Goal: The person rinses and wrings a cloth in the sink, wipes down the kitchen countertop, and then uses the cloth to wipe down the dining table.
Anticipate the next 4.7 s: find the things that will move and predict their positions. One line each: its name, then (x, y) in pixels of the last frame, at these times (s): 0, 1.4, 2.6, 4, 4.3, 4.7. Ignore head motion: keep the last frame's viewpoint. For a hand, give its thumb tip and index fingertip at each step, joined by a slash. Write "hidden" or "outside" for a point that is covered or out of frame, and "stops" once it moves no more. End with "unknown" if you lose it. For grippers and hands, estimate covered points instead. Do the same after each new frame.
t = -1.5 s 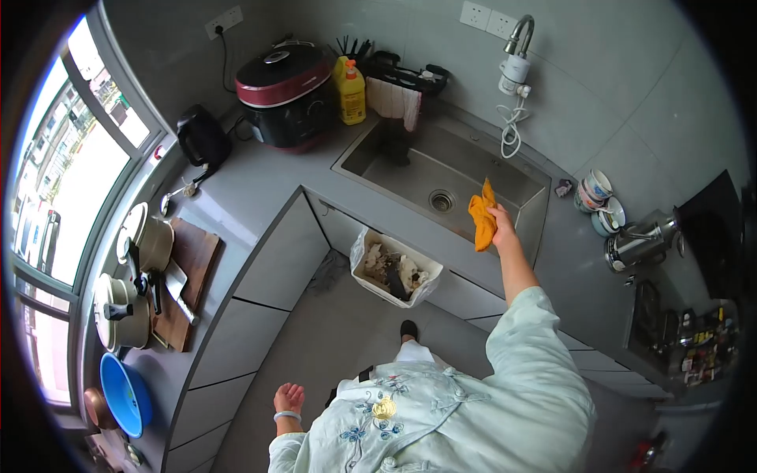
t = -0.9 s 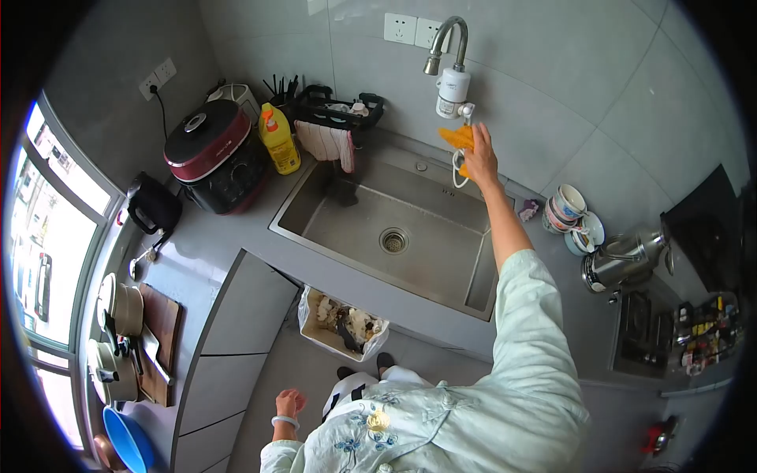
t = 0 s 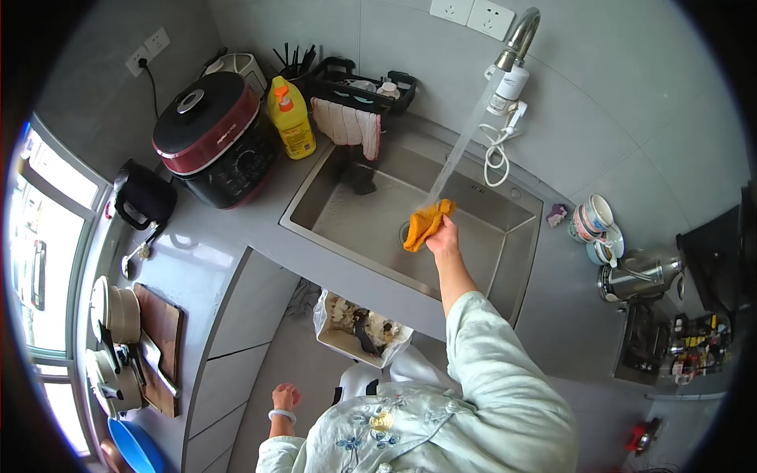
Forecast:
orange cloth: (426, 223) (415, 214) (430, 207) (426, 214) (438, 223) (436, 199)
left hand: (291, 386)/(293, 385) (317, 369)/(317, 368) (427, 205)/(425, 208) (408, 201)/(431, 198) (426, 196)/(447, 201) (402, 207)/(411, 211)
right hand: (444, 213)/(433, 205) (442, 197)/(425, 194) (450, 201)/(438, 196) (446, 201)/(444, 197) (453, 204)/(447, 208) (450, 195)/(443, 189)

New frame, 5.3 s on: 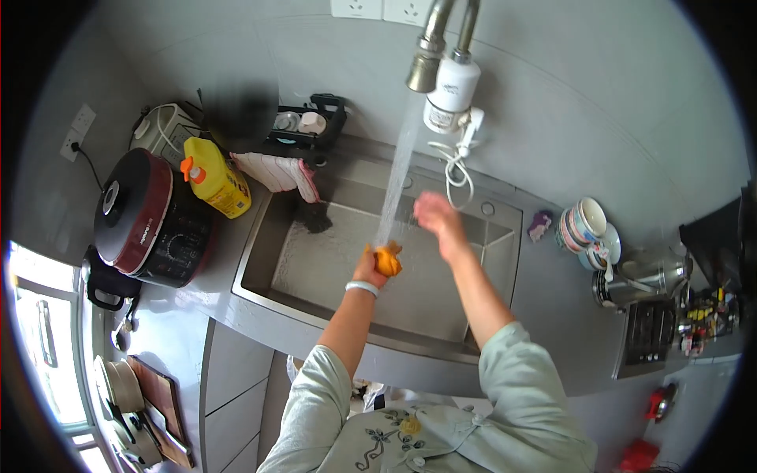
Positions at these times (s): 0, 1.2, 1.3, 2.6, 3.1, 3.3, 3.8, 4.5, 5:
orange cloth: (387, 261) (403, 276) (410, 277) (456, 297) (462, 296) (464, 295) (469, 294) (530, 399) outside
left hand: (372, 246)/(387, 243) (389, 254)/(407, 249) (396, 252)/(411, 253) (437, 266)/(462, 259) (478, 286)/(482, 273) (480, 282)/(481, 276) (479, 284)/(478, 285) (524, 404)/(536, 381) (554, 457)/(542, 453)
right hand: (420, 210)/(420, 199) (409, 263)/(402, 264) (417, 264)/(410, 261) (475, 296)/(472, 292) (449, 318)/(451, 313) (449, 308)/(454, 296) (467, 305)/(475, 295) (537, 413)/(528, 407) outside

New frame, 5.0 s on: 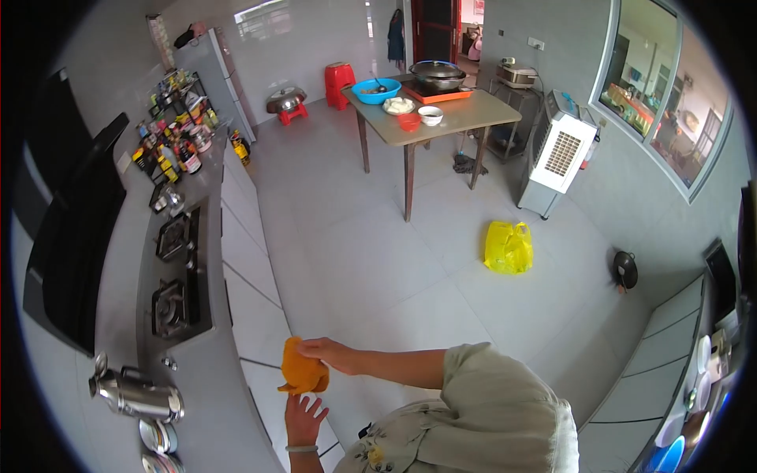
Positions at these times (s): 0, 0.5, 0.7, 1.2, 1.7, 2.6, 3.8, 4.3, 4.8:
orange cloth: (303, 369) (391, 252) (406, 230) (403, 189) (450, 140) (496, 116) (499, 109) (493, 113) (456, 114)
left hand: (287, 396)/(303, 390) (379, 257)/(383, 261) (399, 232)/(406, 235) (394, 180)/(397, 184) (390, 149)/(392, 154) (382, 136)/(382, 139) (373, 133)/(371, 137) (391, 126)/(390, 127) (389, 120)/(388, 121)
right hand: (299, 348)/(290, 355) (398, 242)/(394, 234) (409, 216)/(410, 204) (405, 191)/(410, 184) (457, 132)/(458, 137) (487, 117)/(490, 113) (490, 111)/(493, 108) (486, 118)/(487, 112) (452, 122)/(451, 114)

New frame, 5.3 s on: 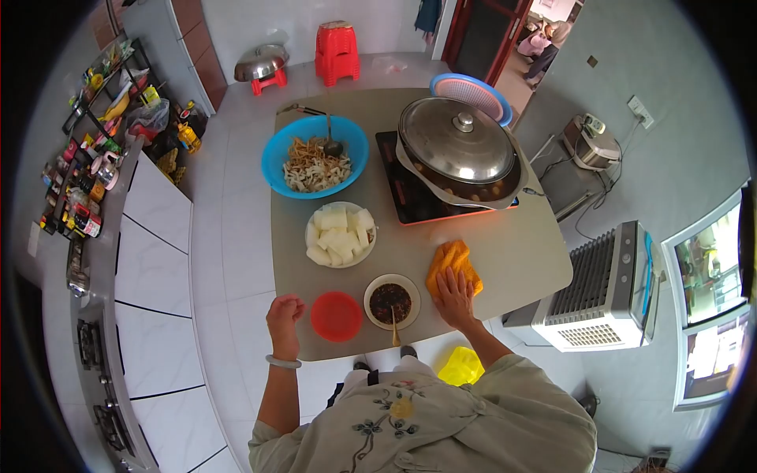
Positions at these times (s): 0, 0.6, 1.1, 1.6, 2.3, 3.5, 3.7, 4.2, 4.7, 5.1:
orange and black induction cooker with lidded pot: (452, 163) (452, 163) (456, 164) (456, 163) (453, 159) (449, 150) (447, 147) (446, 143) stops
left hand: (290, 301)/(294, 298) (355, 241)/(361, 242) (394, 219)/(397, 219) (395, 214)/(396, 216) (396, 205)/(396, 205) (391, 187)/(391, 188) (389, 182)/(389, 184) (387, 174)/(385, 176) (386, 174)/(383, 178) (387, 182)/(384, 186)
right hand: (436, 298)/(440, 274) (488, 246)/(488, 238) (509, 211)/(503, 207) (511, 207)/(508, 202) (510, 202)/(507, 197) (504, 193)/(501, 189) (502, 192)/(500, 188) (499, 188)/(497, 184) (493, 198)/(490, 195) (458, 277)/(454, 269)

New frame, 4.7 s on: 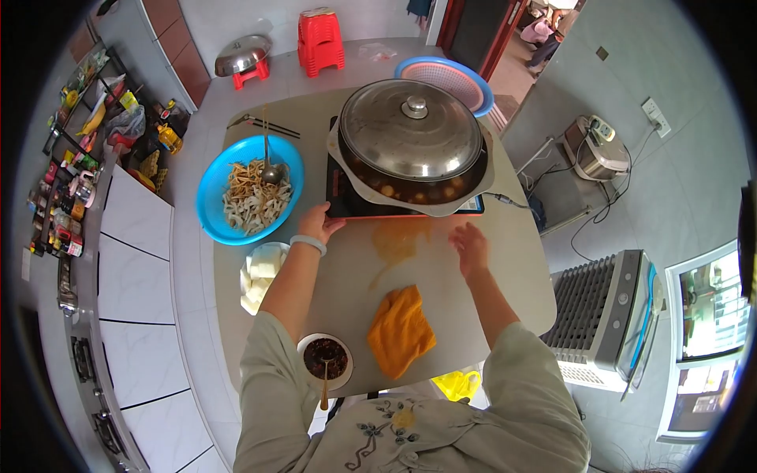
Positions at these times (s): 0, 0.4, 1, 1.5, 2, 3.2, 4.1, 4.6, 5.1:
orange cloth: (400, 331) (404, 325) (458, 238) (392, 241) (367, 267) (341, 248) (385, 348) stops
left hand: (327, 201)/(327, 203) (311, 226)/(314, 226) (232, 352)/(239, 349) (234, 367)/(242, 364) (242, 377)/(248, 376) (245, 398)/(252, 398) (286, 397)/(294, 398) (302, 385)/(315, 385) (317, 375)/(321, 363)
right hand: (462, 231)/(460, 224) (408, 330)/(400, 324) (437, 236)/(455, 220) (366, 254)/(376, 228) (367, 278)/(355, 265) (337, 262)/(327, 244) (383, 358)/(366, 356) stops

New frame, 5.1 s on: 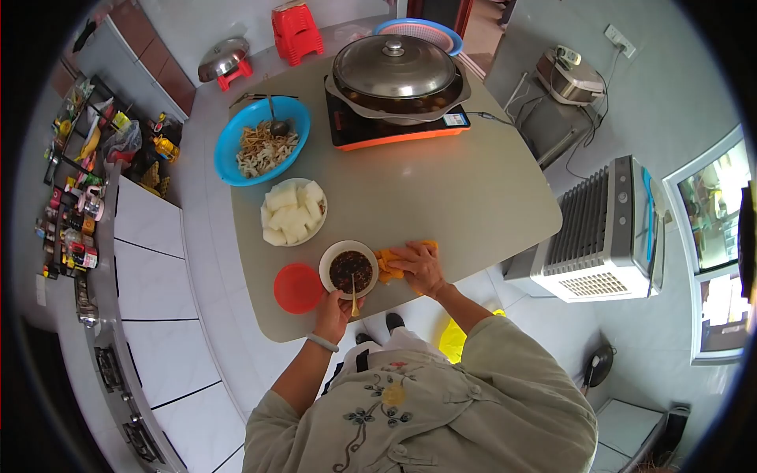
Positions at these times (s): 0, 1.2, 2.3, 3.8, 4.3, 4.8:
orange cloth: (406, 260) (402, 262) (382, 277) (295, 292) (420, 265) (298, 285)
white bowl of dark sauce with spoon: (349, 270) (263, 221) (239, 217) stops
small red plastic bowl: (298, 287) (298, 287) (298, 287) (248, 335) (235, 342) (246, 330)
left hand: (342, 291)/(344, 281) (257, 247)/(264, 243) (235, 239)/(245, 241) (247, 351)/(245, 338) (236, 357)/(236, 344) (244, 345)/(245, 332)
right hand: (405, 271)/(393, 265) (404, 272)/(390, 265) (395, 278)/(386, 265) (299, 302)/(286, 291) (418, 270)/(412, 251) (307, 304)/(300, 283)

